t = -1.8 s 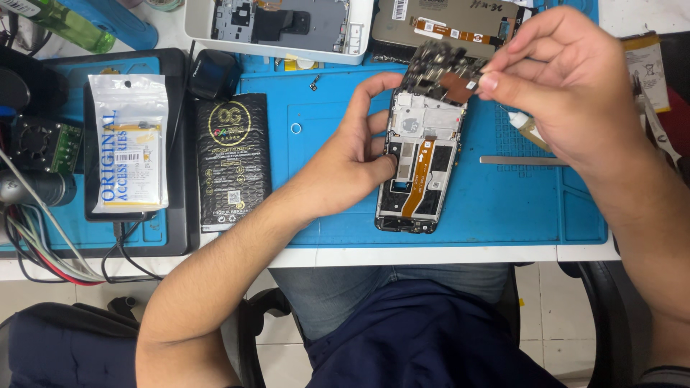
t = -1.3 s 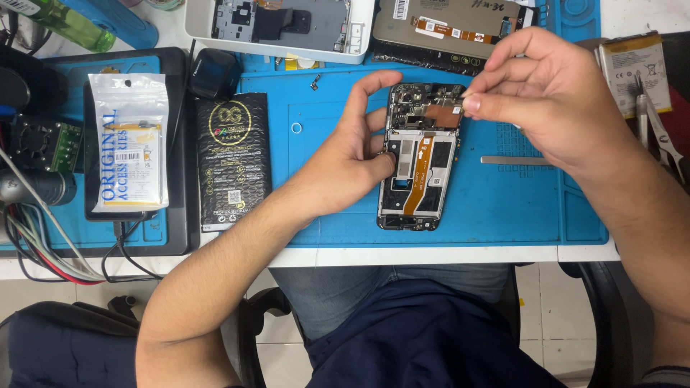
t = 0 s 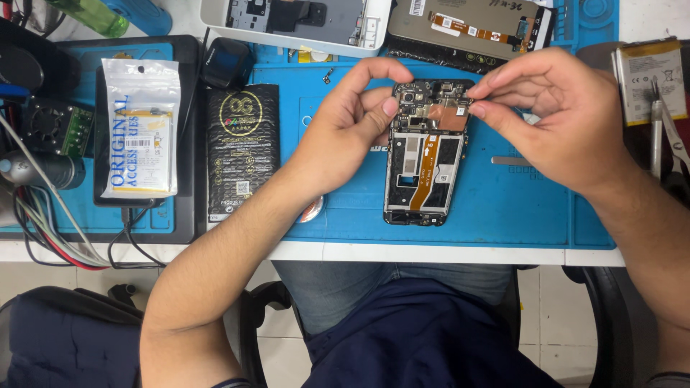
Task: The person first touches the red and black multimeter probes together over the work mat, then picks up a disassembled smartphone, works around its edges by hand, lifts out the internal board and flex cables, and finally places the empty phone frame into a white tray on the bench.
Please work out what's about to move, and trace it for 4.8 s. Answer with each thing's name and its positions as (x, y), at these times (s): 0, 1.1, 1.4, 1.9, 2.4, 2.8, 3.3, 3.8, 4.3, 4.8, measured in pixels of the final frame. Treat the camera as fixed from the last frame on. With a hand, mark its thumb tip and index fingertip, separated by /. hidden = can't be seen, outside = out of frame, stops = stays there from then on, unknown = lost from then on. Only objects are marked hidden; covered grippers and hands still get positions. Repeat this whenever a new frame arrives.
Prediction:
phone motherboard with copper shield: (432, 108) (433, 115) (439, 116) (437, 106) (432, 127) (433, 124) (432, 129) (432, 128) (433, 124) (429, 137)
flat metal tweezers: (515, 161) (515, 161) (515, 161) (515, 161) (515, 161) (515, 161) (515, 161) (515, 161) (515, 161) (543, 172)
left hand: (397, 102)/(409, 79) (395, 100)/(408, 83) (397, 102)/(415, 82) (395, 99)/(410, 75) (406, 98)/(410, 75) (413, 84)/(424, 82) (409, 108)/(423, 87) (405, 103)/(410, 83) (396, 112)/(396, 111) (390, 126)/(386, 124)
right hand: (481, 109)/(496, 83) (480, 111)/(466, 88) (489, 117)/(482, 79) (453, 134)/(484, 91) (456, 134)/(486, 111) (455, 134)/(484, 108) (452, 134)/(485, 113) (452, 136)/(486, 113) (456, 145)/(488, 110) (560, 186)/(551, 157)

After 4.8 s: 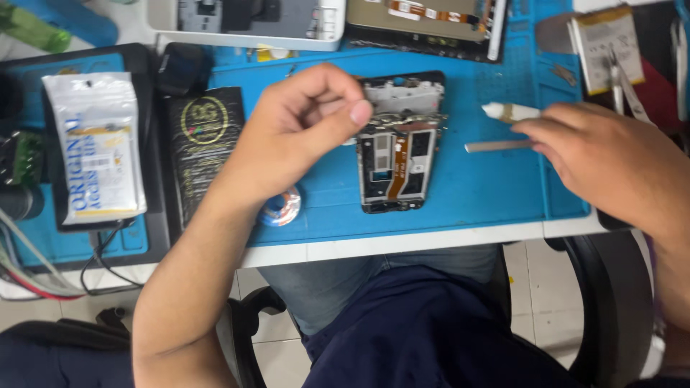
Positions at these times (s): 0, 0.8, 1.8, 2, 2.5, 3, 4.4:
disassembled smartphone frame: (399, 143) (394, 130) (393, 130) (394, 130) (405, 134) stops
phone motherboard with copper shield: (401, 121) (402, 105) (402, 104) (402, 104) (413, 110) (414, 99) (407, 92)
flat metal tweezers: (515, 144) outside (484, 32) (490, 40) (478, 43) (442, 33) (442, 33)
left hand: (361, 114)/(358, 112) (367, 98)/(366, 92) (368, 97)/(370, 91) (369, 97)/(369, 92) (371, 105)/(370, 102) (375, 91)/(372, 93) (368, 85)/(381, 59)
right hand: (533, 157)/(523, 129) (431, 42)/(452, 1) (391, 60)/(415, 22) (401, 64)/(423, 36) (507, 82)/(510, 59) (457, 97)/(464, 81) (456, 82)/(440, 55)

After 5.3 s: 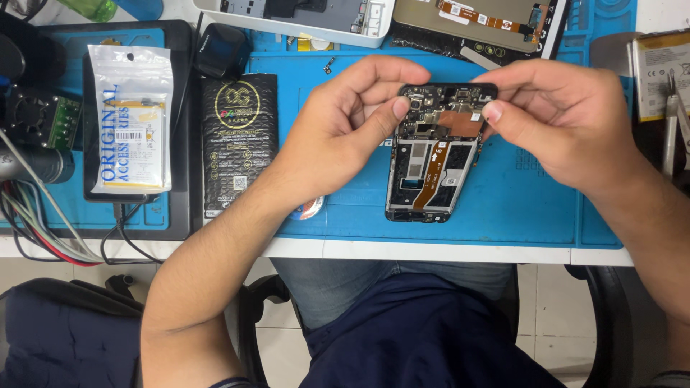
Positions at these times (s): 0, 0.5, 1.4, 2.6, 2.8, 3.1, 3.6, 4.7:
phone motherboard with copper shield: (444, 114) (436, 116) (431, 118) (433, 118) (431, 119) (430, 121) (436, 128) (443, 136)
left hand: (407, 106)/(426, 78) (448, 129)/(436, 93) (442, 131)/(426, 94) (442, 133)/(427, 95) (442, 131)/(424, 96) (438, 136)/(419, 97) (443, 144)/(423, 112) (451, 151)/(429, 122)
right hand: (491, 109)/(475, 84) (502, 107)/(471, 90) (468, 148)/(453, 90) (468, 143)/(454, 85) (476, 149)/(466, 83) (474, 130)/(485, 105) (485, 137)/(506, 99) (500, 145)/(497, 113)

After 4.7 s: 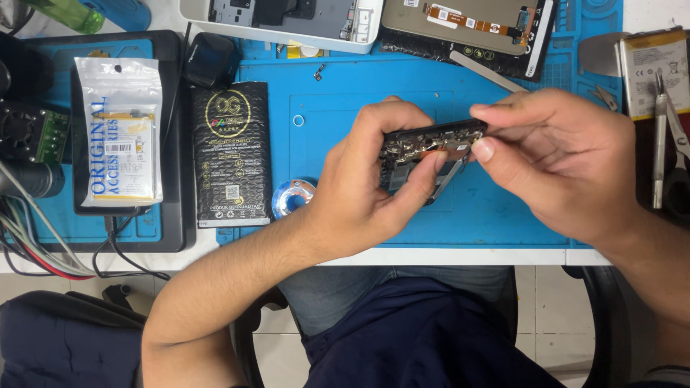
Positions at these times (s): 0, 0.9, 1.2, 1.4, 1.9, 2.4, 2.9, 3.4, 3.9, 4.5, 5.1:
disassembled smartphone frame: (428, 160) (434, 164) (434, 164) (435, 164) (430, 162) (432, 161) (424, 171) (432, 166) (432, 167) (420, 167) (463, 140)
phone motherboard with copper shield: (431, 143) (435, 161) (435, 161) (436, 160) (433, 152) (434, 150) (425, 122) (431, 120) (433, 123) (417, 115) (404, 119)
left hand: (439, 158)/(416, 130) (443, 174)/(427, 142) (446, 172)/(427, 145) (445, 171)/(429, 146) (442, 168)/(420, 139) (442, 164)/(418, 138) (434, 133)/(421, 101) (420, 149)/(424, 97) (419, 155)/(422, 100) (427, 134)/(413, 88) (421, 143)/(391, 93)
right hand: (488, 150)/(484, 119) (497, 157)/(490, 131) (495, 156)/(488, 131) (495, 155)/(489, 132) (487, 150)/(484, 121) (489, 151)/(486, 122) (450, 161)/(444, 92) (443, 154)/(441, 101) (442, 154)/(444, 104) (484, 154)/(461, 83) (490, 142)/(521, 109)

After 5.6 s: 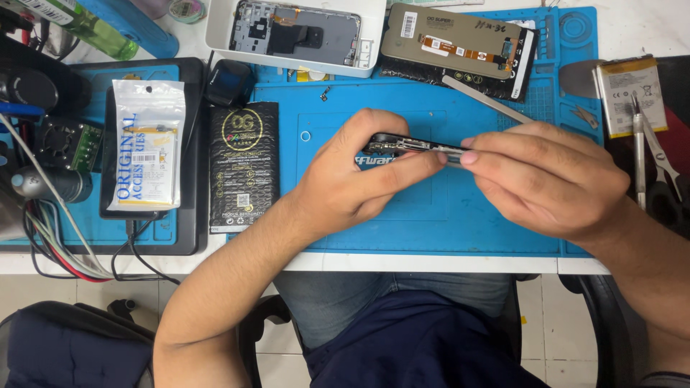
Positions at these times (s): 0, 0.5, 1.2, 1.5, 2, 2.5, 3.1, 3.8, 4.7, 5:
disassembled smartphone frame: (447, 150) (449, 152) (447, 155) (450, 149) (453, 145) (451, 147) (459, 181) (444, 176) (435, 170) (435, 170)
phone motherboard with copper shield: (388, 151) (389, 153) (395, 137) (401, 125) (405, 116) (403, 118) (406, 156) (390, 151) stops
left hand: (418, 170)/(441, 159) (411, 171)/(443, 156) (412, 157)/(442, 134) (407, 149)/(387, 56) (426, 182)/(392, 61) (427, 180)/(388, 59) (428, 185)/(419, 161) (411, 172)/(408, 167) (422, 165)/(423, 156) (422, 165)/(423, 155)
right hand: (468, 157)/(469, 155) (466, 156)/(473, 152) (476, 141)/(466, 141) (477, 127)/(474, 111) (487, 121)/(478, 100) (486, 123)/(475, 101) (464, 149)/(441, 144) (441, 147)/(417, 161) (447, 162)/(442, 164) (453, 156)/(445, 161)

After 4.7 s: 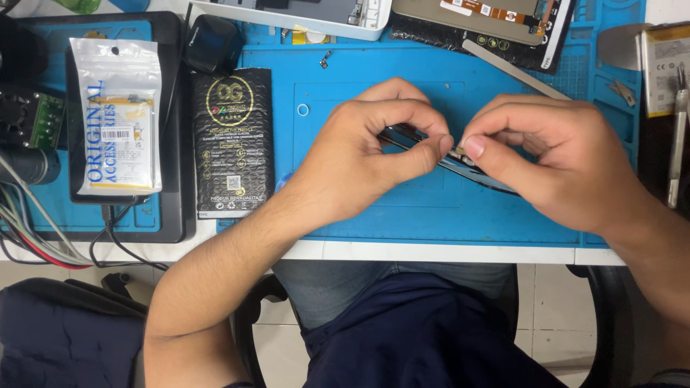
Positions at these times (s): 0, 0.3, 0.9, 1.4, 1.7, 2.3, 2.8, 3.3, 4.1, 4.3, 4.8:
left hand: (444, 154)/(445, 143) (445, 153)/(446, 142) (443, 159)/(448, 146) (444, 159)/(450, 147) (443, 160)/(447, 150) (439, 165)/(446, 153) (440, 166)/(446, 153) (438, 167)/(442, 157) (435, 168)/(440, 157) (435, 168)/(442, 155) (443, 169)/(445, 156)
right hand: (472, 149)/(464, 150) (478, 142)/(468, 146) (469, 147)/(460, 152) (476, 151)/(462, 151) (465, 156)/(460, 151) (468, 158)/(464, 152) (463, 164)/(457, 152) (463, 165)/(457, 155) (463, 164)/(468, 155) (465, 161)/(470, 150) (567, 75)/(567, 121)

